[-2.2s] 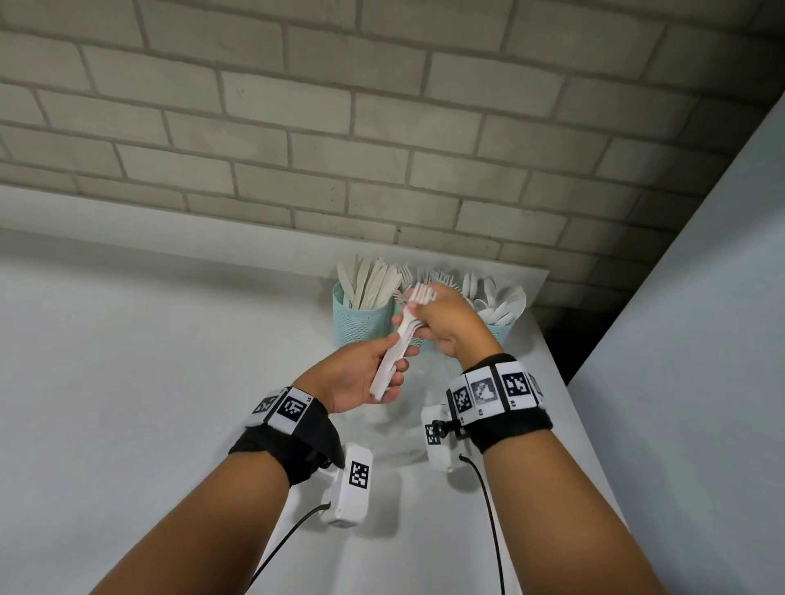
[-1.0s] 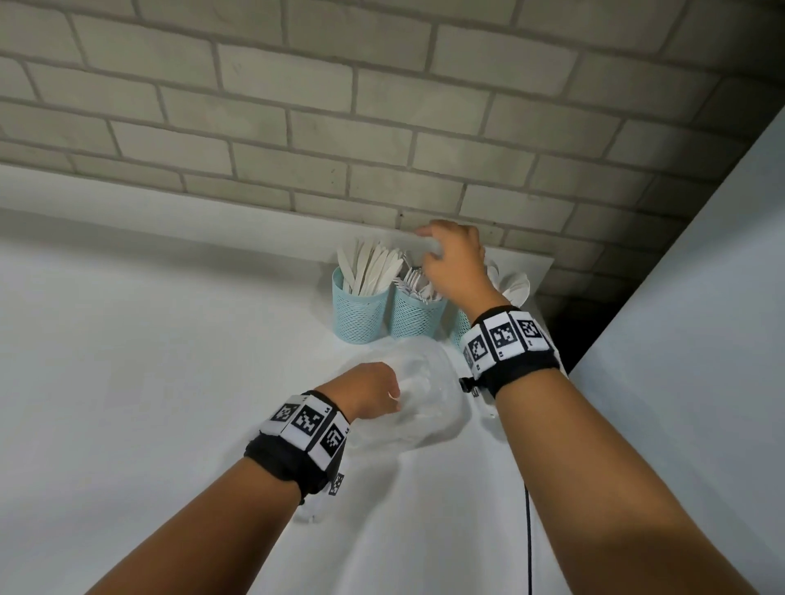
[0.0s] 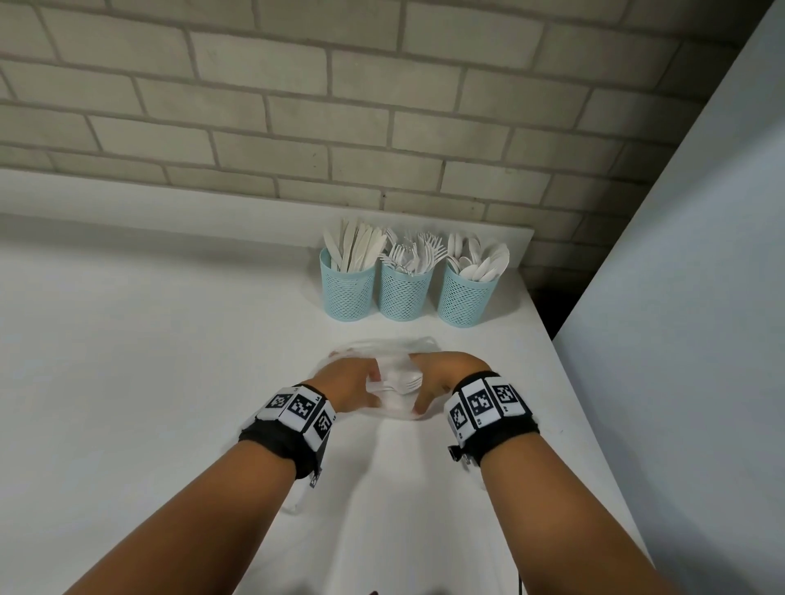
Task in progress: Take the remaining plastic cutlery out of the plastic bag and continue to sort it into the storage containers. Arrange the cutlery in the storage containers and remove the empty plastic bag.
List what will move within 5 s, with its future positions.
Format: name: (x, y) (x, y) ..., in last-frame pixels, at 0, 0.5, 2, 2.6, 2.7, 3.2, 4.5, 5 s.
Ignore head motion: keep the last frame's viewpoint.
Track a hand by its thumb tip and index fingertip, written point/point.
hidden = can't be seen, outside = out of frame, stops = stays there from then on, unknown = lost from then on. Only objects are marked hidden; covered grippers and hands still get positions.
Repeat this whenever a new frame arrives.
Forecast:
white plastic fork: hidden (387, 380) (370, 305) (374, 317) (372, 307) (378, 305) (401, 203) hidden
white plastic spoon: hidden (397, 375) (372, 305) (377, 317) (380, 317) (395, 323) (467, 254) hidden
left hand: (380, 399)/(377, 374) (379, 387)/(373, 385) (376, 310)/(388, 308) (373, 314)/(380, 314) (376, 315)/(380, 314) (385, 315)/(388, 303) (396, 172)/(406, 156) (419, 220)/(421, 218)
right hand: (417, 414)/(411, 365) (415, 412)/(412, 362) (366, 275)/(388, 245) (380, 290)/(383, 260) (383, 293)/(384, 262) (397, 290)/(396, 271) (475, 242)/(468, 243) (486, 242)/(475, 230)

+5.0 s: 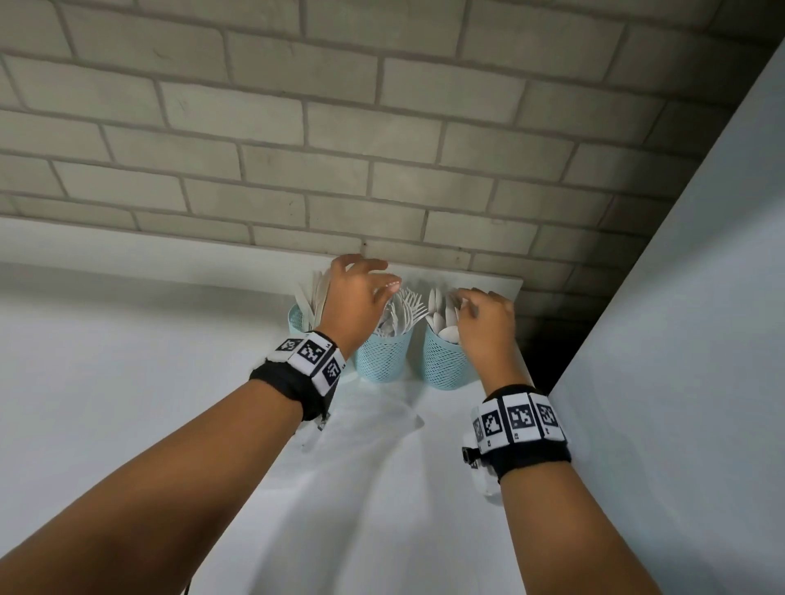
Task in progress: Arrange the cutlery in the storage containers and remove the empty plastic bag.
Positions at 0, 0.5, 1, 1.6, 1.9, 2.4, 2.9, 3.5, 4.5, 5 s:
teal mesh knife cup: (298, 324) (298, 324) (298, 324) (299, 356) (286, 367) (295, 358) stops
bunch of white plastic knives: (312, 302) (312, 302) (312, 302) (312, 302) (292, 300) (275, 296) (282, 299) (286, 290) (288, 294) (290, 287)
left hand: (394, 281)/(397, 277) (392, 307)/(386, 315) (320, 318)/(292, 261) (334, 338)/(300, 299) (311, 346)/(292, 307) (322, 354)/(318, 319) (325, 355)/(314, 313) (324, 354)/(315, 312) (327, 353)/(307, 314) (319, 359)/(315, 314)
right hand: (468, 303)/(457, 289) (464, 306)/(456, 290) (378, 324)/(362, 318) (309, 333)/(333, 323) (276, 315)/(339, 289) (252, 319)/(283, 297) (265, 295)/(300, 261) (262, 298)/(304, 276) (268, 288)/(318, 253) (272, 273)/(317, 244)

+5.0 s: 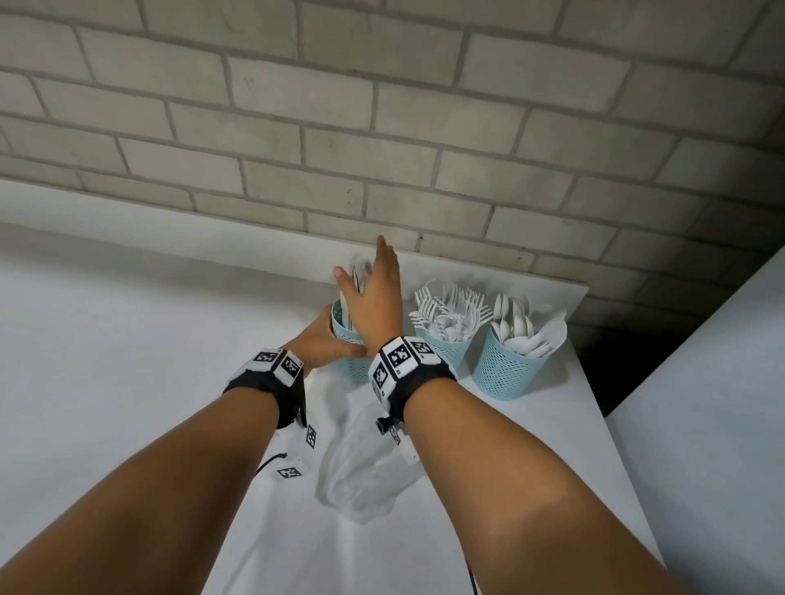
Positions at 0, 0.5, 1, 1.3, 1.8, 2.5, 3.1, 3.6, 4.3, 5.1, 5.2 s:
large bunch of white plastic forks: (450, 313) (450, 313) (450, 313) (450, 313) (435, 324) (430, 307) (430, 318) (429, 318) (436, 325) (431, 324) (425, 320)
left hand: (376, 360)/(372, 311) (382, 339)/(383, 319) (464, 381)/(427, 326) (463, 357)/(423, 315) (454, 363)/(444, 334) (455, 372)/(415, 320) (460, 372)/(416, 316) (465, 375)/(420, 318) (453, 375)/(413, 320) stops
right hand: (335, 267)/(380, 237) (440, 324)/(431, 319) (478, 323)/(465, 329) (475, 309)/(462, 310) (405, 338)/(471, 291) (406, 316)/(417, 297) (433, 272)/(454, 261) (464, 281)/(457, 266) (416, 295)/(410, 296) (429, 288)/(434, 300) (421, 291)/(426, 302)

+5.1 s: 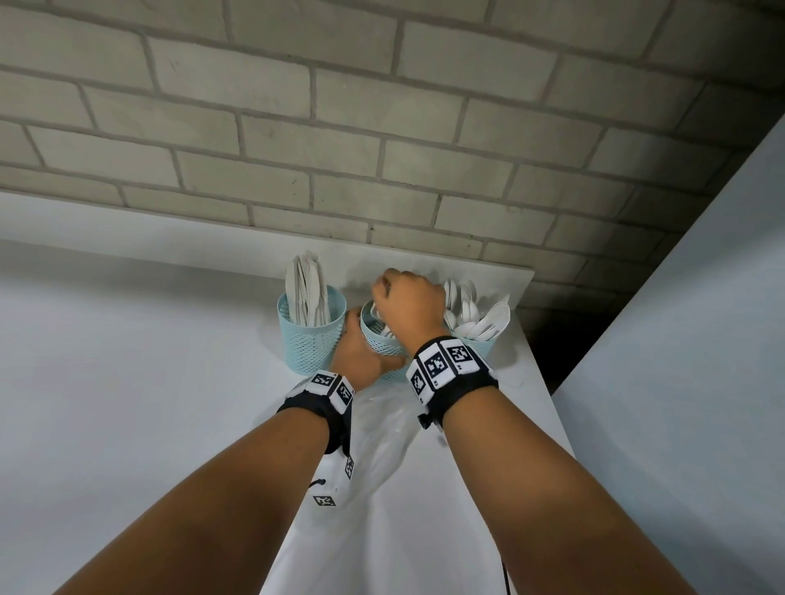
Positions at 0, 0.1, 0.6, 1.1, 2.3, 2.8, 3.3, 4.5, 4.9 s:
large bunch of white plastic forks: (380, 314) (374, 311) (393, 301) stops
bunch of white plastic spoons: (476, 312) (476, 312) (456, 314) (461, 314) (454, 298) (462, 304) (458, 301) (475, 318) (463, 320)
left hand: (407, 358)/(369, 308) (406, 359)/(369, 309) (407, 355)/(363, 314) (428, 365)/(415, 364) (474, 349)/(446, 315) (480, 354)/(435, 306) (479, 355)/(437, 316) stops
right hand: (377, 278)/(384, 290) (369, 282)/(376, 292) (450, 241)/(446, 241) (455, 288)/(493, 261) (427, 316)/(446, 272) (457, 292)/(479, 265) (447, 279)/(456, 265) (454, 262)/(459, 305) (472, 284)/(470, 285)

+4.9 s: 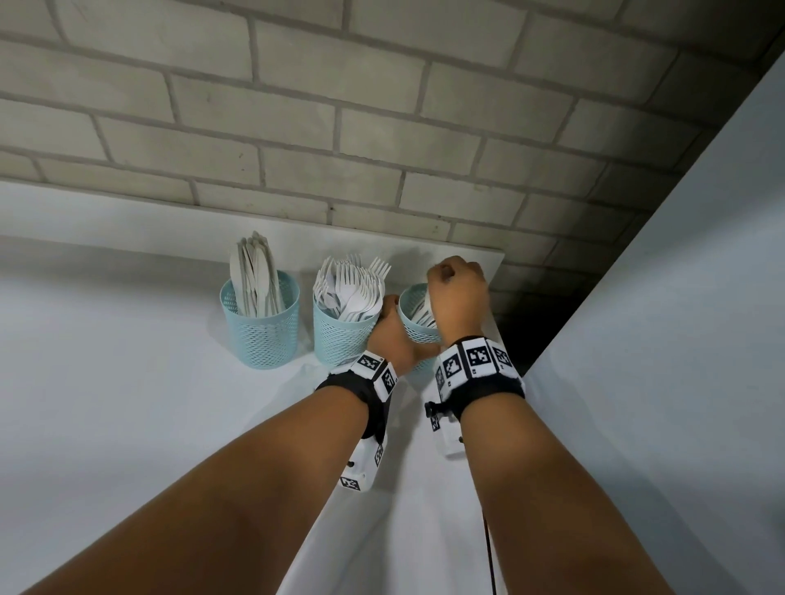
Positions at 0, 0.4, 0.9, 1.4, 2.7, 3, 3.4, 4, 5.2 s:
clear plastic bag: (304, 388) (304, 388) (304, 388) (304, 388) (319, 379) (310, 399) (315, 383) (329, 399) hidden
bunch of white plastic spoons: (426, 307) (427, 307) (438, 303) (444, 306) stops
left hand: (446, 340)/(401, 301) (447, 345)/(400, 304) (420, 363)/(400, 344) (274, 345)/(230, 367) (312, 346)/(287, 358) (302, 344)/(291, 371) (285, 331)/(310, 351) (284, 332)/(287, 339) (326, 347)/(346, 367)
right hand: (437, 268)/(435, 269) (438, 267)/(437, 266) (474, 265)/(483, 259) (470, 372)/(477, 371) (350, 337)/(304, 370) (340, 338)/(304, 385) (314, 311)/(290, 366) (304, 335)/(281, 369) (356, 355)/(312, 370)

